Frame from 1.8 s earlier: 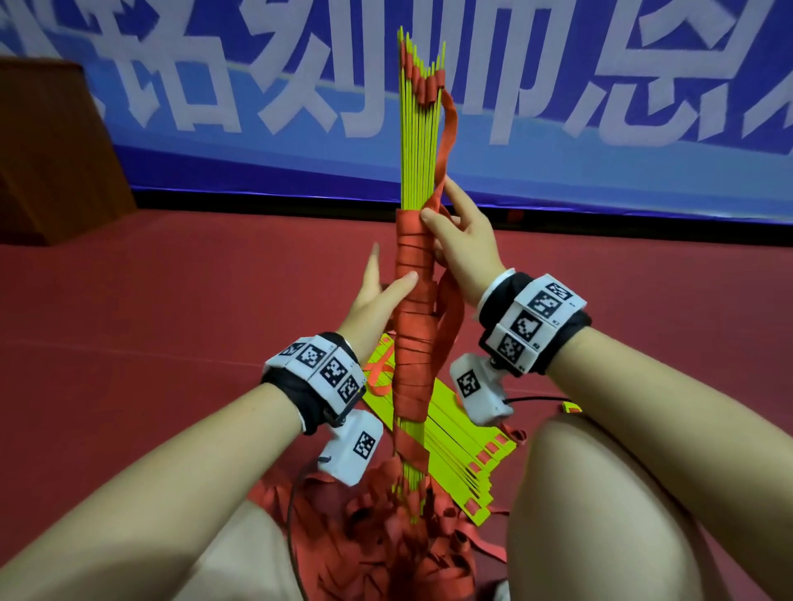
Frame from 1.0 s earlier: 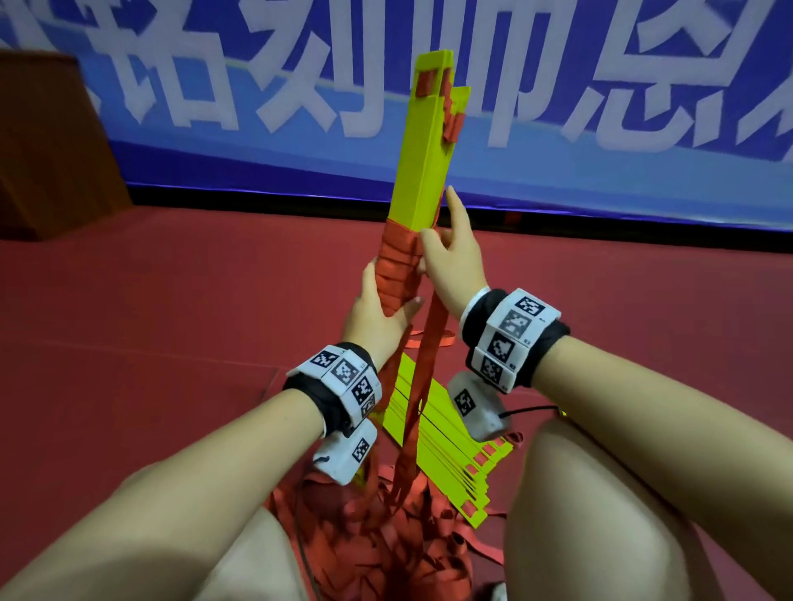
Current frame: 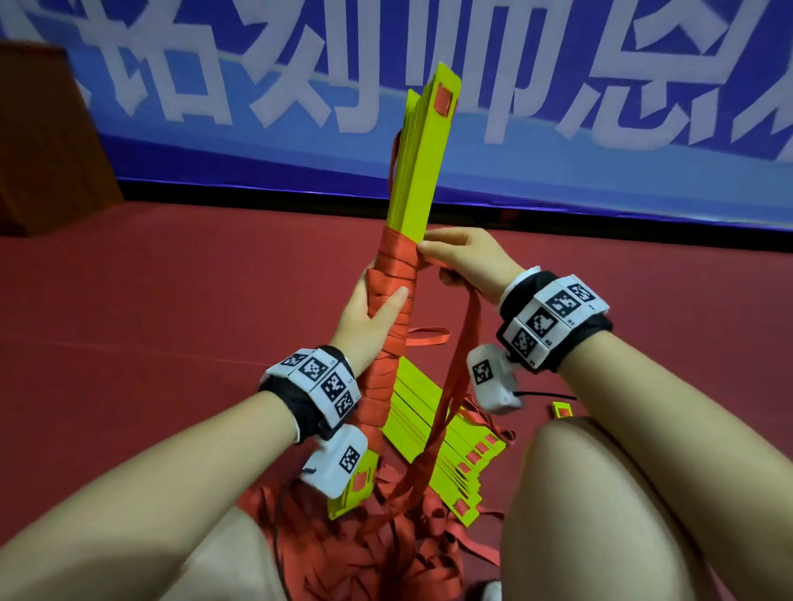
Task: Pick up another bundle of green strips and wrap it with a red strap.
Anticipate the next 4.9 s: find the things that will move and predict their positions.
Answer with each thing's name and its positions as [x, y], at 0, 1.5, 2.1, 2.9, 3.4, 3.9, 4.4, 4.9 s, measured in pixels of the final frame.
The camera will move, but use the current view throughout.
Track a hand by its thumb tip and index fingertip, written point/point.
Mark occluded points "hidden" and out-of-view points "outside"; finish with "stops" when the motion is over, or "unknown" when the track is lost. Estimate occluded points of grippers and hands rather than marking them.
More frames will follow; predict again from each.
bundle of yellow-green strips: [392, 291] [399, 301] [415, 305] [379, 280] [396, 300] [393, 261] [382, 285] [367, 286]
long red strap: [468, 335] [474, 339] [443, 336] [456, 338] [429, 338] [435, 319] [432, 309] [439, 322]
left hand: [402, 286]/[391, 258] [388, 274]/[378, 238] [405, 291]/[402, 243] [393, 306]/[366, 247] [381, 278]/[378, 240] [389, 260]/[372, 210] [394, 274]/[368, 223] [383, 282]/[355, 224]
right hand: [418, 242]/[409, 239] [452, 249]/[449, 256] [412, 224]/[430, 193] [405, 224]/[397, 222] [386, 227]/[419, 184] [396, 204]/[408, 157] [396, 215]/[389, 206] [412, 237]/[400, 247]

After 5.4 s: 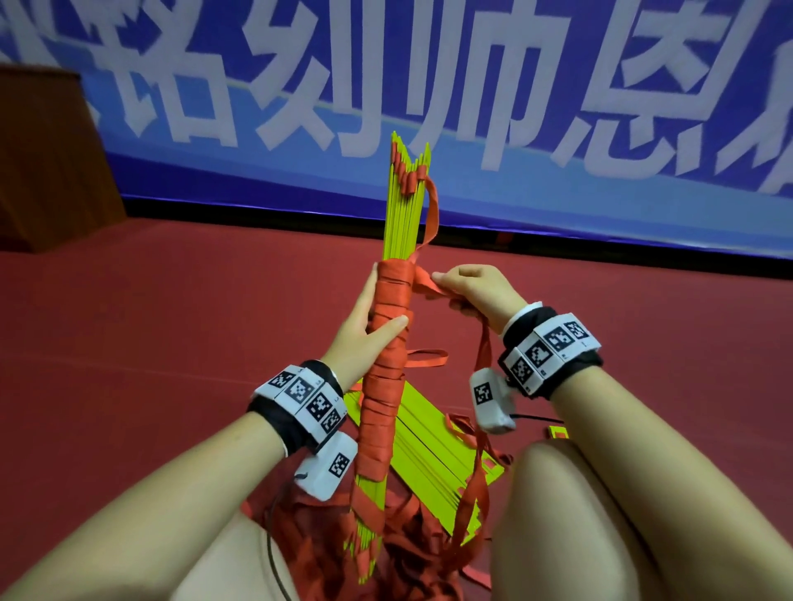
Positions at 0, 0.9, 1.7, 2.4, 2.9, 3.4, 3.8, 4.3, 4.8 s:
bundle of yellow-green strips: [387, 347] [378, 360] [401, 316] [370, 338] [376, 352] [383, 364] [382, 357] [376, 356] [390, 370]
long red strap: [483, 359] [434, 364] [434, 348] [435, 356] [446, 366] [407, 371] [425, 366] [447, 375] [433, 378]
left hand: [402, 319]/[378, 261] [391, 310]/[370, 268] [400, 299]/[388, 280] [385, 327]/[367, 286] [389, 312]/[373, 277] [380, 311]/[376, 287] [406, 338]/[392, 301] [400, 327]/[374, 289] [394, 331]/[375, 296]
right hand: [431, 273]/[440, 287] [426, 265]/[407, 261] [414, 254]/[422, 228] [405, 274]/[397, 266] [413, 291]/[416, 288] [376, 278]/[392, 279] [391, 272]/[381, 263] [416, 291]/[425, 294] [401, 284]/[407, 298]

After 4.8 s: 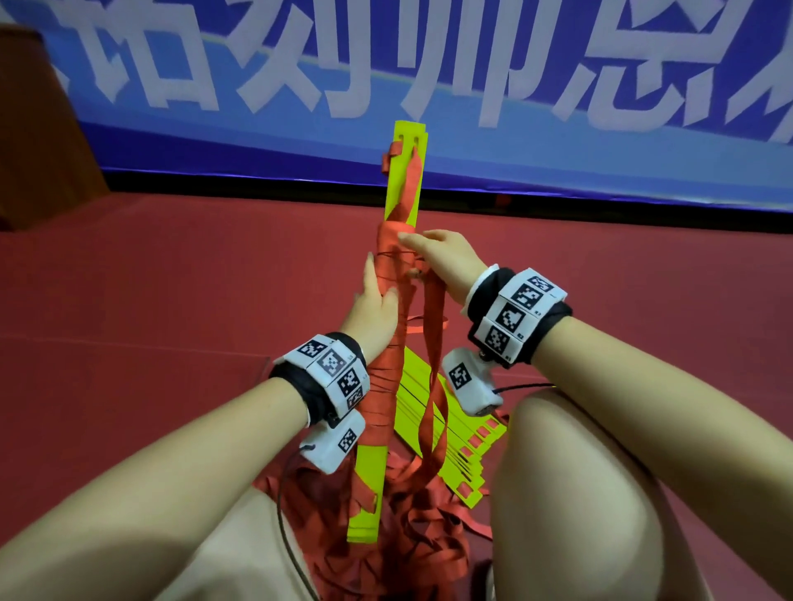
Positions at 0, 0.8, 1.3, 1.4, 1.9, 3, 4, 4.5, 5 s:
bundle of yellow-green strips: [388, 328] [398, 287] [362, 305] [363, 306] [373, 306] [371, 299] [390, 291] [403, 270] [396, 271]
long red strap: [434, 335] [437, 311] [442, 334] [443, 337] [455, 332] [426, 336] [435, 340] [433, 305] [456, 330]
left hand: [390, 286]/[369, 251] [411, 279]/[404, 250] [380, 270]/[367, 238] [381, 275]/[364, 235] [391, 277]/[355, 219] [392, 274]/[363, 216] [383, 259]/[380, 219] [415, 278]/[372, 231] [414, 289]/[379, 221]
right hand: [396, 235]/[404, 251] [412, 207]/[413, 191] [411, 241]/[414, 247] [424, 241]/[425, 242] [426, 229]/[417, 247] [422, 264]/[416, 257] [418, 203]/[415, 198] [418, 190]/[405, 192] [417, 200]/[422, 191]

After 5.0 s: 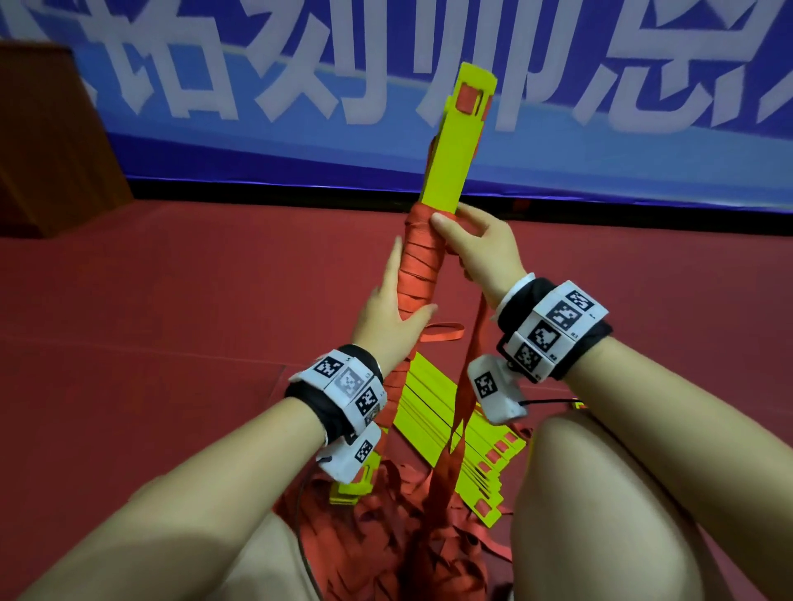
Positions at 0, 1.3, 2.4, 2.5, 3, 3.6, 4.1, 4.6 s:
bundle of yellow-green strips: [414, 285] [401, 317] [399, 344] [414, 338] [424, 303] [439, 314] [430, 306] [388, 340]
long red strap: [476, 347] [496, 350] [467, 346] [461, 350] [477, 345] [470, 340] [480, 344] [464, 355]
left hand: [433, 304]/[397, 234] [426, 303]/[386, 234] [431, 301]/[401, 241] [431, 299]/[412, 245] [441, 313]/[428, 281] [438, 294]/[426, 260] [443, 299]/[438, 284] [416, 312]/[400, 282]
right hand: [437, 213]/[441, 203] [453, 260]/[459, 255] [437, 224]/[443, 252] [429, 234]/[435, 254] [443, 213]/[438, 222] [440, 227]/[454, 214] [447, 217]/[441, 217] [427, 243]/[428, 235]

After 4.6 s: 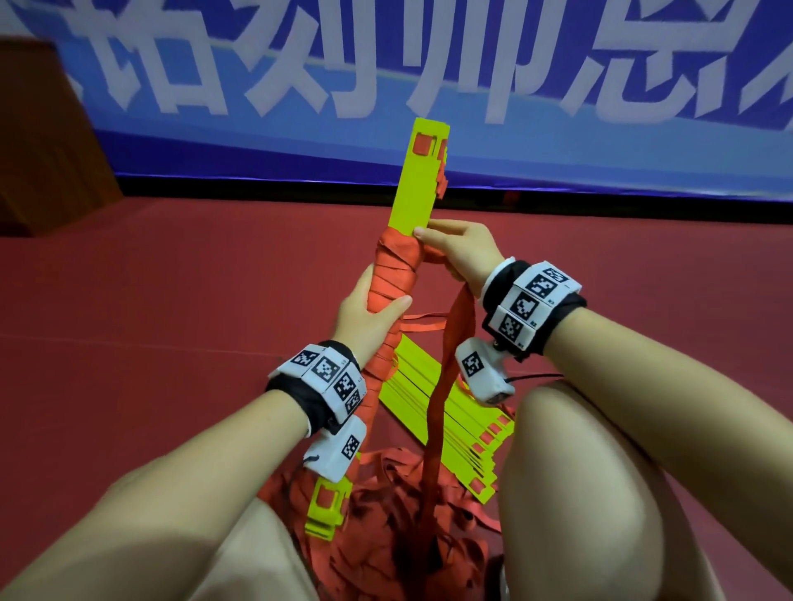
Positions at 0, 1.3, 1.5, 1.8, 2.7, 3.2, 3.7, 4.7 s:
bundle of yellow-green strips: [383, 322] [373, 314] [376, 315] [389, 319] [420, 311] [413, 335] [412, 331] [402, 346]
long red strap: [456, 335] [454, 324] [450, 329] [464, 330] [457, 323] [469, 329] [460, 330] [443, 345]
left hand: [409, 294]/[394, 266] [390, 293]/[375, 249] [391, 286]/[373, 246] [408, 284]/[389, 248] [432, 298]/[433, 291] [433, 296]/[414, 287] [422, 300]/[413, 267] [409, 302]/[389, 265]
right hand: [418, 228]/[420, 221] [402, 247]/[412, 262] [414, 273]/[407, 273] [444, 252]/[441, 249] [425, 208]/[418, 208] [432, 225]/[432, 242] [417, 229]/[421, 223] [397, 241]/[411, 263]

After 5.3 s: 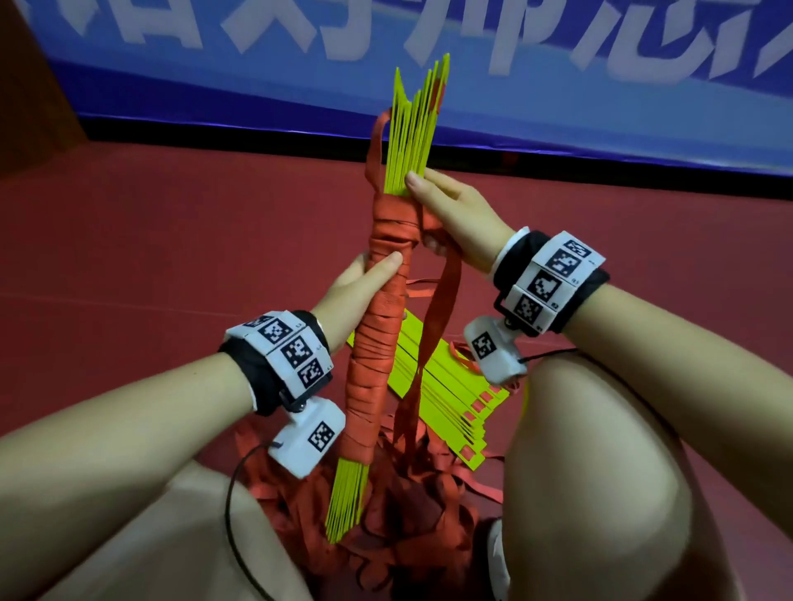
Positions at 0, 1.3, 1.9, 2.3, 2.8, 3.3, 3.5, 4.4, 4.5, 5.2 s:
bundle of yellow-green strips: [384, 295] [411, 285] [396, 302] [407, 281] [402, 259] [467, 265] [497, 256] [419, 243] [426, 244] [412, 251]
long red strap: [441, 304] [453, 293] [479, 310] [449, 300] [457, 295] [505, 306] [533, 313] [471, 300] [466, 296] [466, 278]
left hand: [404, 254]/[399, 262] [424, 232]/[422, 201] [428, 258]/[410, 220] [402, 251]/[387, 204] [427, 270]/[410, 239] [478, 252]/[463, 207] [501, 251]/[494, 212] [435, 233]/[407, 203] [429, 230]/[406, 198] [419, 254]/[422, 246]
right hand: [406, 174]/[393, 184] [449, 161]/[445, 168] [448, 174]/[445, 196] [423, 180]/[436, 173] [431, 171]/[441, 192] [479, 185]/[490, 207] [511, 171]/[519, 181] [432, 151]/[445, 188] [437, 153]/[452, 181] [441, 143]/[447, 158]

